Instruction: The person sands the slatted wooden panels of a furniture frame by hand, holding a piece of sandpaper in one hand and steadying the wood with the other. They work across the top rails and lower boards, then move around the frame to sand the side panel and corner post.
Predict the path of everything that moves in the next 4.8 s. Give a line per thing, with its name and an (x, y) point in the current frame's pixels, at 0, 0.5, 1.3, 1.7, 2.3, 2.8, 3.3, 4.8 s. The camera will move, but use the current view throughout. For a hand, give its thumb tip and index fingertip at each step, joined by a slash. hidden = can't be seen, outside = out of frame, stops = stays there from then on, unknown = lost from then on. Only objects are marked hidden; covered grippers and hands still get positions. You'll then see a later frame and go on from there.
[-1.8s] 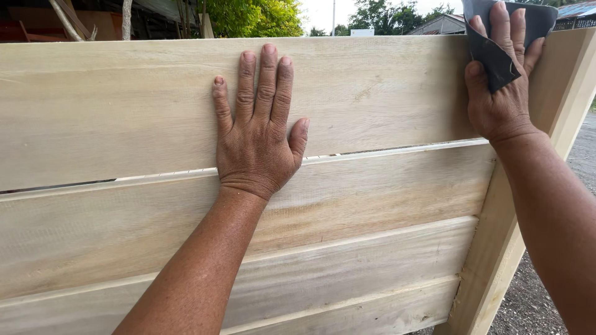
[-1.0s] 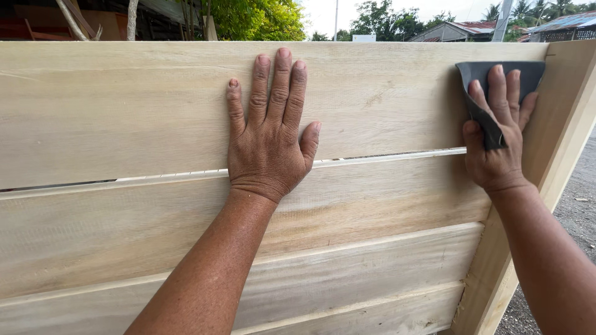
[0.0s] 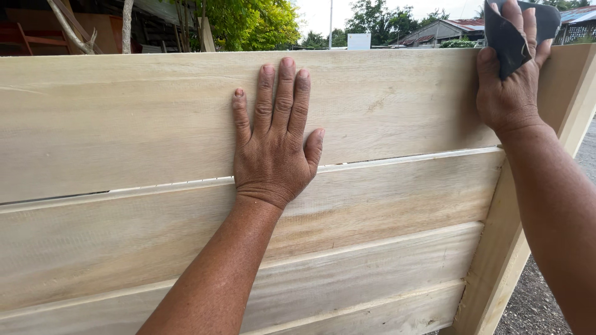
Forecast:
dark gray sandpaper sheet: (518, 32) (509, 99) (415, 101) (354, 74) (199, 49) (203, 64) outside (386, 47)
left hand: (318, 128)/(302, 72) (329, 129)/(314, 74) (172, 123)/(129, 69) (89, 120)/(25, 62) (64, 116)/outside outside outside (23, 97)/outside
right hand: (486, 52)/(499, 17) (476, 118)/(489, 86) (379, 90)/(413, 54) (321, 86)/(330, 44) (163, 66)/(147, 21) (159, 71)/(152, 26) outside (366, 52)/(372, 39)

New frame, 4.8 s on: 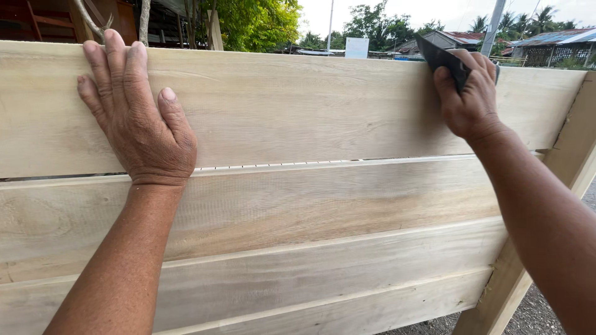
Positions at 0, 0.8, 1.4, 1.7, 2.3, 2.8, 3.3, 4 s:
dark gray sandpaper sheet: (455, 65) (263, 63) (2, 56) outside (90, 62) (293, 67) (448, 64) (553, 65)
left hand: (164, 87)/(135, 43) (127, 104)/(83, 55) outside outside (75, 140)/(34, 81) (250, 104)/(222, 53) (287, 103)/(260, 57) (291, 100)/(262, 56)
right hand: (438, 68)/(441, 57) (215, 54)/(230, 64) outside outside (22, 77)/(40, 46) (251, 63)/(256, 53) (431, 65)/(433, 61) (540, 64)/(538, 55)

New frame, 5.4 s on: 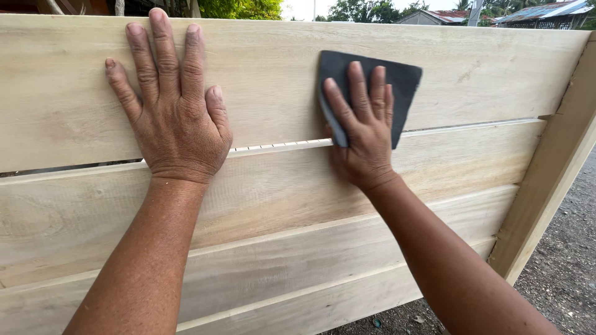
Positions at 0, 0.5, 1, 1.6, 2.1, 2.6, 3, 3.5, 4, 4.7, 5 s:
dark gray sandpaper sheet: (367, 99) (308, 117) (285, 126) (304, 73) (304, 56) (386, 66) (362, 84) (275, 124) (247, 138) (237, 147) (201, 94)
left hand: (213, 88)/(192, 27) (185, 86)/(190, 31) (186, 85)/(191, 31) (204, 83)/(190, 28) (204, 85)/(185, 28) (201, 89)/(159, 30) (189, 90)/(172, 33) (117, 98)/(123, 57) (119, 96)/(134, 63) (103, 106)/(65, 51) (106, 109)/(59, 49)
right hand: (333, 115)/(327, 82) (280, 147)/(266, 115) (251, 156)/(242, 121) (269, 99)/(266, 57) (255, 62)/(251, 16) (336, 41)/outside (320, 95)/(320, 57) (240, 153)/(222, 118) (219, 178)/(188, 145) (212, 189)/(179, 157) (169, 141)/(136, 94)

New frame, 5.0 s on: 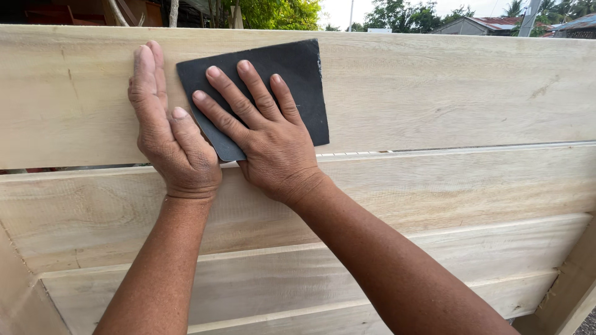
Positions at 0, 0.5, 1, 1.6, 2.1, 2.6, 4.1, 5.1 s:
dark gray sandpaper sheet: (255, 99) (563, 91) (486, 54) (445, 75) (288, 70) (363, 68) (84, 48) (43, 44)
left hand: (176, 110)/(145, 58) (230, 94)/(182, 39) (319, 100)/(293, 42) (264, 106)/(251, 48) (216, 108)/(189, 50) (201, 102)/(142, 55) (11, 147)/outside outside
right hand: (223, 141)/(200, 98) (528, 70)/(566, 37) (439, 64)/(451, 18) (399, 94)/(401, 53) (255, 96)/(246, 47) (318, 80)/(325, 29) (25, 100)/outside outside

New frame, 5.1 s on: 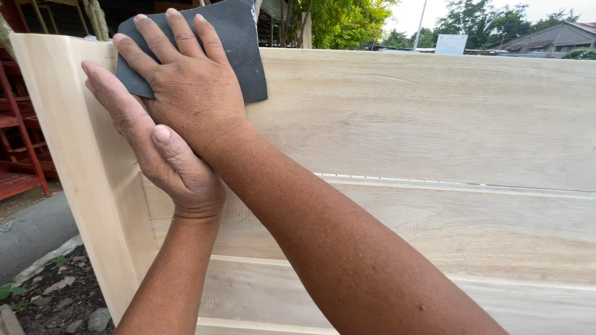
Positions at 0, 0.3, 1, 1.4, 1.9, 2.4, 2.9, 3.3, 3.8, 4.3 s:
dark gray sandpaper sheet: (193, 54) (300, 59) outside outside outside outside outside outside outside outside
left hand: (156, 134)/(99, 82) (251, 123)/(210, 76) (425, 116)/(400, 58) (426, 111)/(397, 60) (430, 115)/(396, 59) (427, 115)/(397, 57) (442, 112)/(405, 60) (478, 122)/(441, 71) (521, 141)/(497, 88) (524, 140)/(497, 88)
right hand: (138, 93)/(127, 35) (234, 101)/(235, 37) outside outside outside (557, 147)/(572, 106) outside outside outside outside

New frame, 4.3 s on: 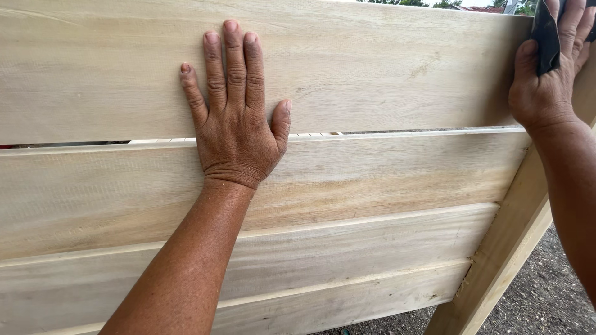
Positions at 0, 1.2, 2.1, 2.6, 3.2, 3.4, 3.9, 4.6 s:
dark gray sandpaper sheet: (561, 22) (386, 146) (389, 180) (413, 184) (459, 185) (465, 181) (497, 184) (395, 181)
left hand: (284, 93)/(249, 38) (282, 98)/(258, 43) (239, 153)/(235, 107) (238, 154)/(234, 108) (275, 161)/(258, 116) (275, 159)/(259, 114) (283, 162)/(266, 117) (284, 163)/(266, 119)
right hand: (521, 41)/outside (348, 151)/(372, 118) (361, 174)/(378, 141) (384, 181)/(400, 151) (436, 175)/(457, 150) (447, 158)/(480, 140) (480, 155)/(509, 140) (364, 180)/(382, 150)

